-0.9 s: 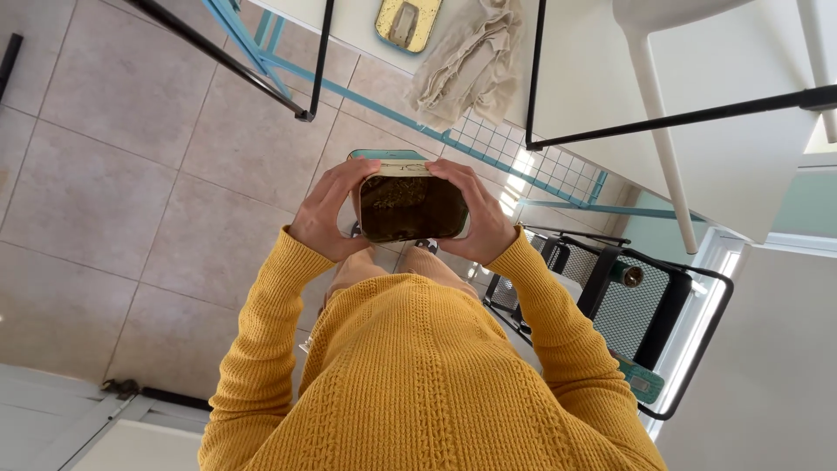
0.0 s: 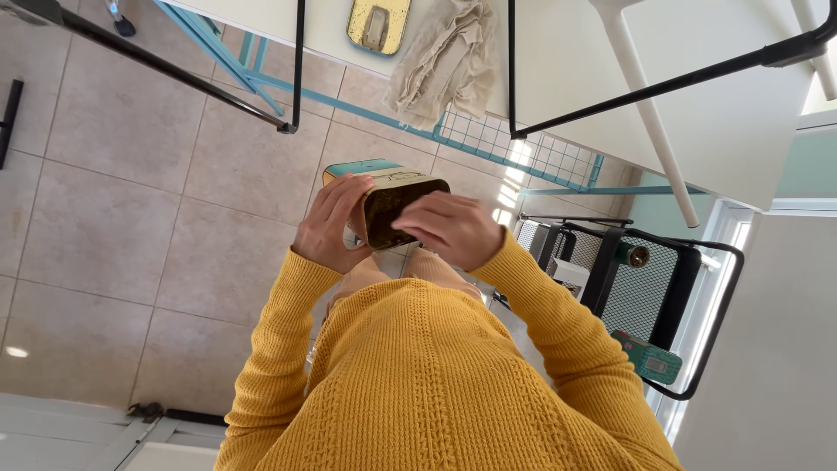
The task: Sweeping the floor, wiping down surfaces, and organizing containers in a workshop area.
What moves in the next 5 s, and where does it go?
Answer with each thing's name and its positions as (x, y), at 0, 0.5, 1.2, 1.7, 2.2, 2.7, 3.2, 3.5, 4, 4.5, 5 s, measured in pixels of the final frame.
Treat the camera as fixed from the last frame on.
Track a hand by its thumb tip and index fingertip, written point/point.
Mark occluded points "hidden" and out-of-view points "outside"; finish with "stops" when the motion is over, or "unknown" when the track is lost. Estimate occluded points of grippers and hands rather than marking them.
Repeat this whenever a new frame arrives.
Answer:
rectangular printed metal tin: (386, 203) (368, 200) (361, 165) (354, 149) (354, 76) (352, 3) outside outside outside (386, 1) (390, 19)
blue dotted tin lid with window: (378, 22) (378, 22) (378, 22) (378, 22) outside outside outside outside outside outside outside
spoon with brown handle: hidden hidden (456, 28) outside stops
left hand: (380, 237)/(369, 182) (367, 237)/(351, 184) (355, 203)/(324, 141) (355, 185)/(309, 130) (362, 130)/(302, 64) (374, 39)/outside outside outside outside outside outside
right hand: (406, 234)/(403, 211) (367, 227)/(352, 218) (515, 25)/(525, 2) (408, 54)/(406, 34) outside outside outside (406, 29)/outside (402, 16)/outside (408, 9)/outside outside

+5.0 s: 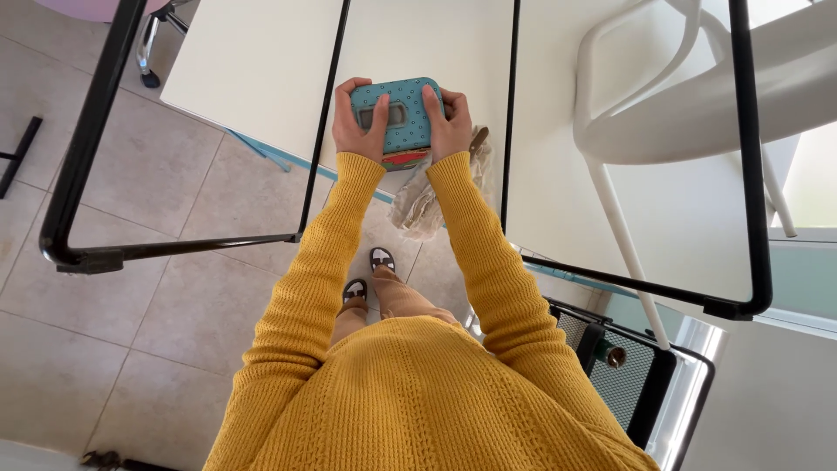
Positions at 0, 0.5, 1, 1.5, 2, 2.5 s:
rectangular printed metal tin: (402, 149) (396, 149) (381, 158) (385, 156) (385, 155) (393, 143)
left hand: (387, 98)/(366, 84) (375, 102)/(362, 92) (401, 83)/(406, 78) (405, 79)/(407, 76) (404, 97)/(388, 59) (412, 147)/(395, 84)
right hand: (428, 88)/(428, 91) (427, 81)/(424, 84) (418, 97)/(424, 95) (431, 89)/(425, 95) (437, 90)/(426, 90) (466, 106)/(429, 95)

